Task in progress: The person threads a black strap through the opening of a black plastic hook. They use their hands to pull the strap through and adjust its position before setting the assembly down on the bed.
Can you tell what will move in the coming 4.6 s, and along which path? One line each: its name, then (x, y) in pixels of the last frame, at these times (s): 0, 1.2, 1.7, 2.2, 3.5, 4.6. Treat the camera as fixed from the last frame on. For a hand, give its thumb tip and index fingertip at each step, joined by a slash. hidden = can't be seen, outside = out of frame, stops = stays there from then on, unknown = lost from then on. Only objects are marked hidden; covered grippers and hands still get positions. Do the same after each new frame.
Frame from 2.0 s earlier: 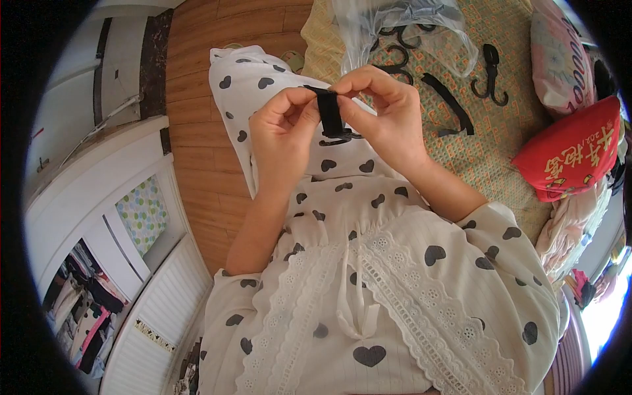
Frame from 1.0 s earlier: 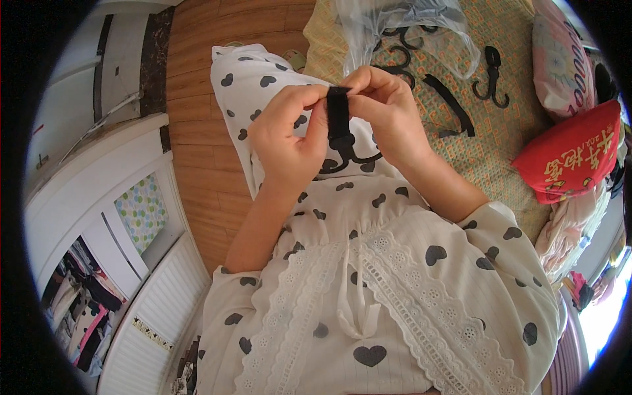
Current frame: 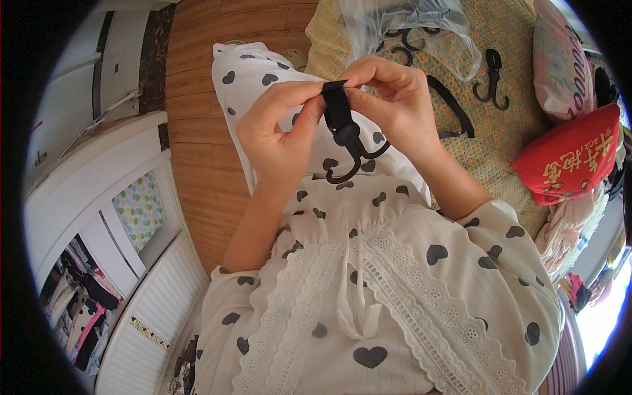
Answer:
black plastic double hook with strap: (346, 133) (349, 133) (354, 132) (351, 141) (347, 115) (354, 142)
left hand: (319, 95)/(318, 84) (324, 104)/(318, 96) (324, 111)/(324, 97) (317, 113)/(335, 108) (330, 94)/(336, 70) (318, 126)/(329, 109)
right hand: (345, 94)/(341, 86) (350, 94)/(341, 86) (346, 96)/(338, 91) (344, 113)/(336, 109) (357, 83)/(340, 91) (331, 110)/(323, 121)

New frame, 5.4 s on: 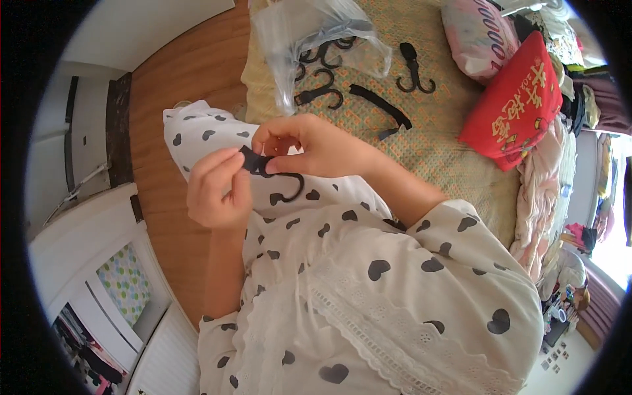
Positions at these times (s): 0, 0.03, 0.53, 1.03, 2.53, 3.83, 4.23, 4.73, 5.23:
black plastic double hook with strap: (267, 167) (266, 164) (281, 147) (299, 136) (423, 27) (396, 19) stops
black plastic double hook with strap: (413, 67) (413, 67) (413, 67) (413, 67) (413, 67) (396, 86) (299, 122) (271, 156) (263, 167)
left hand: (234, 160)/(236, 155) (235, 157)/(235, 150) (262, 129)/(265, 114) (275, 112)/(275, 95) (267, 131)/(269, 108) (298, 127)/(298, 104) (286, 118)/(276, 102) (239, 141)/(258, 129) (241, 154)/(251, 138)
right hand: (270, 168)/(260, 154) (272, 166)/(262, 152) (287, 149)/(278, 131) (299, 132)/(289, 117) (432, 17)/(428, 23) (405, 51)/(392, 58) (296, 68)/(278, 91) (269, 139)/(255, 135) (263, 156)/(252, 150)

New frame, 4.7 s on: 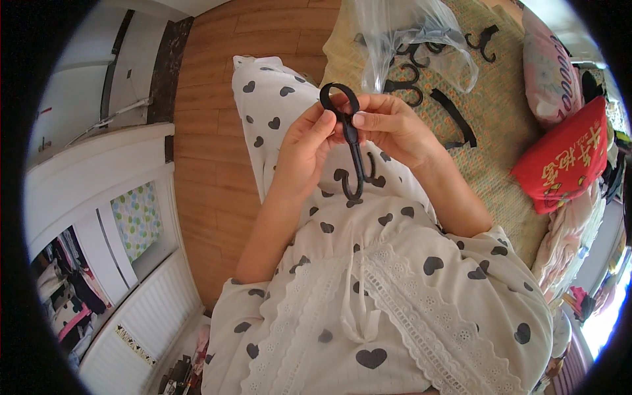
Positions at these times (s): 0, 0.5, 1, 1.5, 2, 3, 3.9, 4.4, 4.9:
black plastic double hook with strap: (351, 135) (337, 145) (344, 145) (325, 154) (315, 162) (318, 138) (333, 130) (339, 142) (339, 151)
left hand: (327, 110)/(347, 105) (323, 124)/(335, 111) (313, 118)/(331, 108) (325, 140)/(320, 120) (291, 125)/(291, 143) (281, 111)/(303, 130) (325, 137)/(326, 119) (329, 136)/(327, 135) (328, 132)/(323, 134)
right hand: (356, 119)/(341, 110) (346, 133)/(336, 124) (347, 120)/(342, 127) (336, 147)/(330, 144) (332, 170)/(328, 159) (349, 166)/(343, 158) (336, 148)/(346, 121) (355, 141)/(343, 125) (359, 153)/(350, 151)

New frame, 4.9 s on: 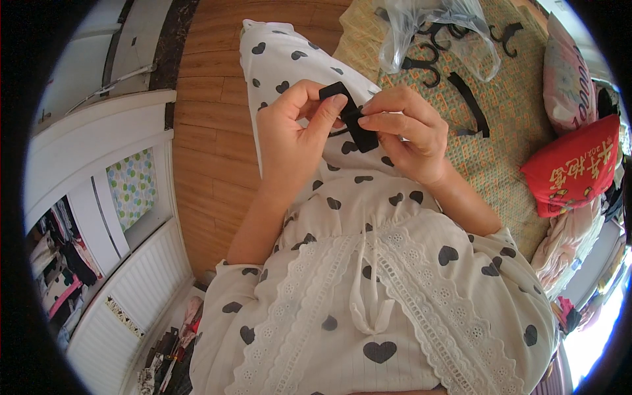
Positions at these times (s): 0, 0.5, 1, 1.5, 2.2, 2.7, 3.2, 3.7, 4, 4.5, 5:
black plastic double hook with strap: (353, 118) (350, 127) (354, 129) (360, 125) (382, 118) (387, 116) (393, 112) (394, 114) (394, 116) stops
left hand: (343, 98)/(337, 99) (342, 94)/(332, 105) (352, 100)/(345, 105) (356, 106)/(353, 106) (364, 114)/(367, 94) (366, 122)/(377, 100) (377, 126)/(382, 103) (376, 128)/(382, 106) (376, 131)/(382, 108) (374, 123)/(383, 104) (375, 117)/(379, 98)
right hand: (373, 124)/(365, 120) (365, 132)/(363, 124) (368, 136)/(364, 128) (378, 126)/(378, 124) (390, 114)/(388, 110) (397, 110)/(388, 104) (404, 110)/(387, 100) (406, 111)/(400, 111) (399, 111)/(399, 112) (396, 114)/(400, 112) (391, 113)/(395, 112)

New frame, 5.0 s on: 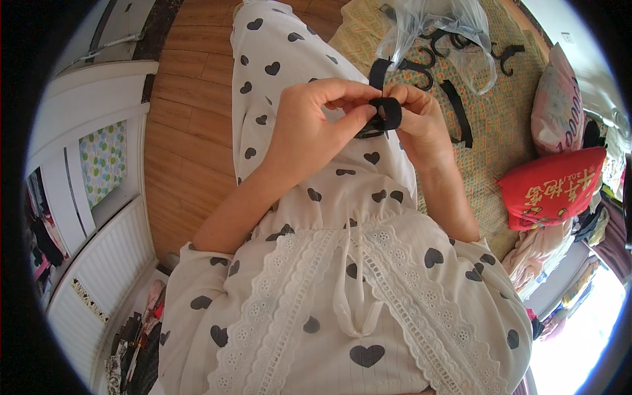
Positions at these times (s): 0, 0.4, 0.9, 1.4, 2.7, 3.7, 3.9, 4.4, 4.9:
black plastic double hook with strap: (382, 117) (375, 118) (361, 115) (350, 109) (350, 116) (366, 127) (368, 122) (358, 107) (359, 104)
left hand: (368, 112)/(374, 94) (364, 111)/(366, 89) (346, 103)/(354, 86) (321, 99)/(322, 76) (322, 107)/(330, 92) (323, 109)/(354, 99) (334, 101)/(356, 93) (341, 91)/(329, 102) (345, 95)/(333, 107)
right hand: (384, 111)/(388, 110) (378, 114)/(383, 111) (364, 107)/(371, 102) (351, 97)/(343, 106) (358, 106)/(355, 106) (369, 117)/(373, 110) (372, 111)/(376, 107) (364, 100)/(369, 98) (364, 97)/(369, 94)

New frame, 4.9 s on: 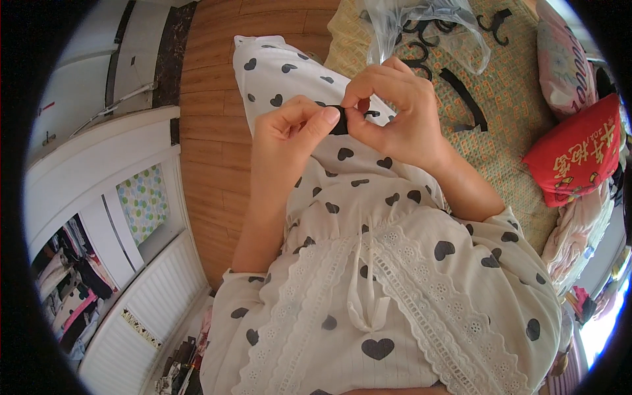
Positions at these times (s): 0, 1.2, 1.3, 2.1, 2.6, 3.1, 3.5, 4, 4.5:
black plastic double hook with strap: (340, 120) (351, 131) (352, 132) (335, 134) (375, 123) (532, 57) (508, 33) (506, 28) (506, 28)
black strap: (467, 97) (467, 97) (467, 97) (467, 97) (467, 97) (467, 97) (467, 97) (467, 97) (404, 93)
left hand: (335, 113)/(329, 126) (337, 107)/(340, 125) (337, 107)/(340, 126) (327, 98)/(341, 115) (340, 106)/(356, 109) (344, 114)/(353, 100) (343, 109)/(350, 97) (357, 103)/(365, 95) (389, 115)/(390, 98)
right hand: (354, 110)/(355, 107) (363, 107)/(358, 102) (363, 107)/(358, 102) (353, 95)/(349, 94) (380, 92)/(363, 80) (542, 47)/(535, 40) (519, 25)/(517, 22) (475, 93)/(480, 89) (406, 106)/(395, 103)

